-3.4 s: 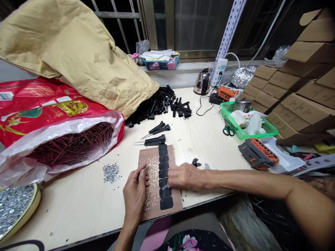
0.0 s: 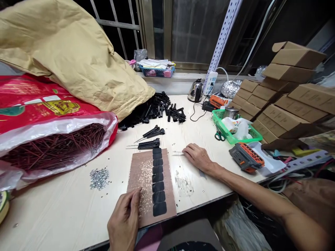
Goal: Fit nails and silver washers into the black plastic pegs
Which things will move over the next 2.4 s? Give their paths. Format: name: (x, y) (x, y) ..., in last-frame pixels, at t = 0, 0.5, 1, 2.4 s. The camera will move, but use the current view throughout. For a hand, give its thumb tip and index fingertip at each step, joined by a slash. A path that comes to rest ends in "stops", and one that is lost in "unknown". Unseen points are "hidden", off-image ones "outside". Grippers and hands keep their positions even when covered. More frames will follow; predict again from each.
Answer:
left hand: (138, 198)/(141, 192) (137, 198)/(140, 193) (132, 200)/(139, 195) (87, 193)/(87, 195)
right hand: (185, 153)/(183, 154) (183, 148)/(184, 147) (141, 146)/(144, 146) (135, 152)/(133, 152)

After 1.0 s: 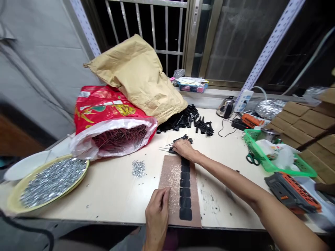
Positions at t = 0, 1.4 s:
left hand: (168, 192)/(172, 190) (134, 174)/(134, 177)

